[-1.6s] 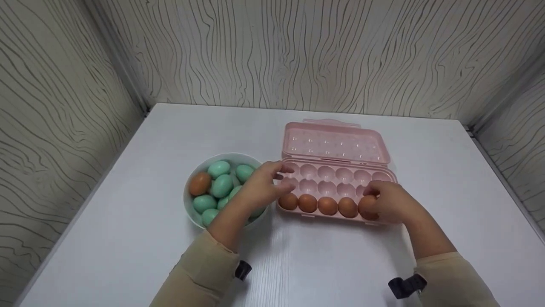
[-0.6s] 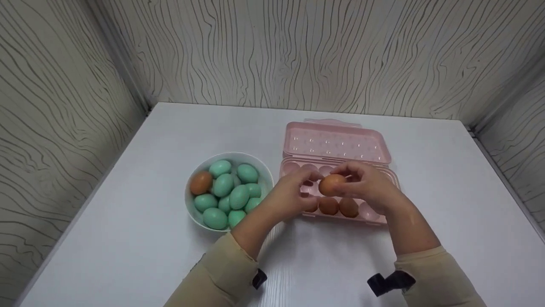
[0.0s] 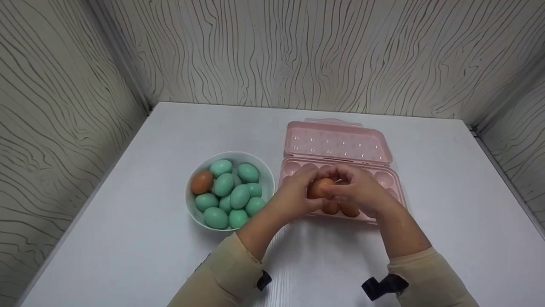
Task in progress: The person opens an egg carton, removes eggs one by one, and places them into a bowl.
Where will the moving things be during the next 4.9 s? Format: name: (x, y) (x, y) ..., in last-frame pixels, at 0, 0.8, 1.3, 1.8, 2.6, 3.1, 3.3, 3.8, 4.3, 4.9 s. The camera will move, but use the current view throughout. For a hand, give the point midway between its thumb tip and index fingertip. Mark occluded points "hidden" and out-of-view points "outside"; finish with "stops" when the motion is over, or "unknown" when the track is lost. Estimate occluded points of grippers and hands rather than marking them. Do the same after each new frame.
brown egg: (320, 188) (281, 174) (267, 179) (267, 183) (266, 190) stops
brown egg: (350, 209) (350, 209) (350, 209) (350, 209) (350, 209) (350, 209) (350, 209) (350, 209) (349, 205) (353, 198)
left hand: (335, 198) (292, 183) (277, 187) (275, 189) (274, 182) (283, 172) (292, 173) (314, 183) (320, 191) (321, 193)
right hand: (327, 190) (337, 186) (346, 186) (347, 186) (352, 189) (355, 193) (354, 197) (349, 205) (350, 214) (356, 205)

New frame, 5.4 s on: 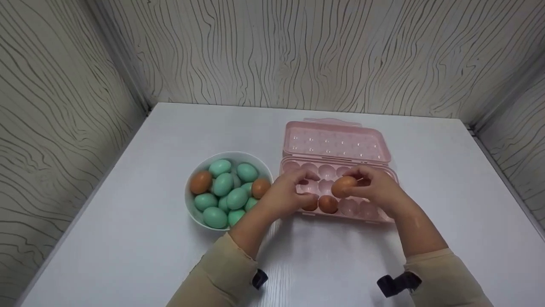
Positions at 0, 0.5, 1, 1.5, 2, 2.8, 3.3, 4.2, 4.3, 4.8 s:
brown egg: (344, 187) (325, 188) (318, 190) (309, 187) (268, 170) (244, 170) (248, 176) (244, 180) stops
left hand: (325, 196) (331, 197) (332, 198) (320, 196) (280, 177) (253, 177) (259, 183) (256, 180) (256, 179) (266, 173)
right hand: (348, 192) (331, 193) (325, 193) (329, 192) (338, 188) (343, 185) (346, 185) (347, 187) stops

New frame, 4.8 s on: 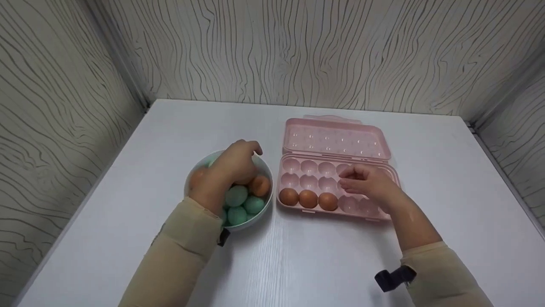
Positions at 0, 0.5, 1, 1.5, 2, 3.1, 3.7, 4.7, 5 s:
brown egg: (328, 201) (328, 201) (327, 201) (327, 200) (330, 197) (318, 187) (307, 190) (237, 185) (223, 180)
left hand: (266, 170) (282, 171) (291, 179) (296, 184) (301, 188) (326, 197) (318, 200) (249, 182) (233, 189)
right hand: (345, 188) (335, 197) (329, 208) (331, 208) (335, 203) (322, 191) (323, 188) (338, 187) (341, 187)

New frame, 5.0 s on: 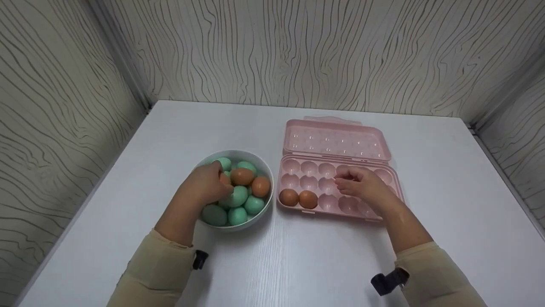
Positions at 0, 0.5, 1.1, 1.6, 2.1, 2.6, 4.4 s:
brown egg: (223, 181) (211, 203) (210, 200) stops
left hand: (233, 190) (223, 200) (226, 199) (223, 184) (245, 176) (265, 181) (318, 207)
right hand: (341, 188) (341, 188) (343, 187) (345, 187) (357, 185) (387, 189) unknown

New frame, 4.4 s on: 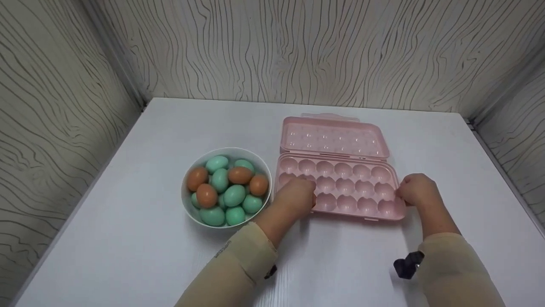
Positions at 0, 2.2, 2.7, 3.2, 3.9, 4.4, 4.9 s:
brown egg: (311, 200) (271, 179) (253, 207) (248, 210) (247, 207) stops
left hand: (317, 205) (280, 185) (258, 209) (257, 207) (285, 193) unknown

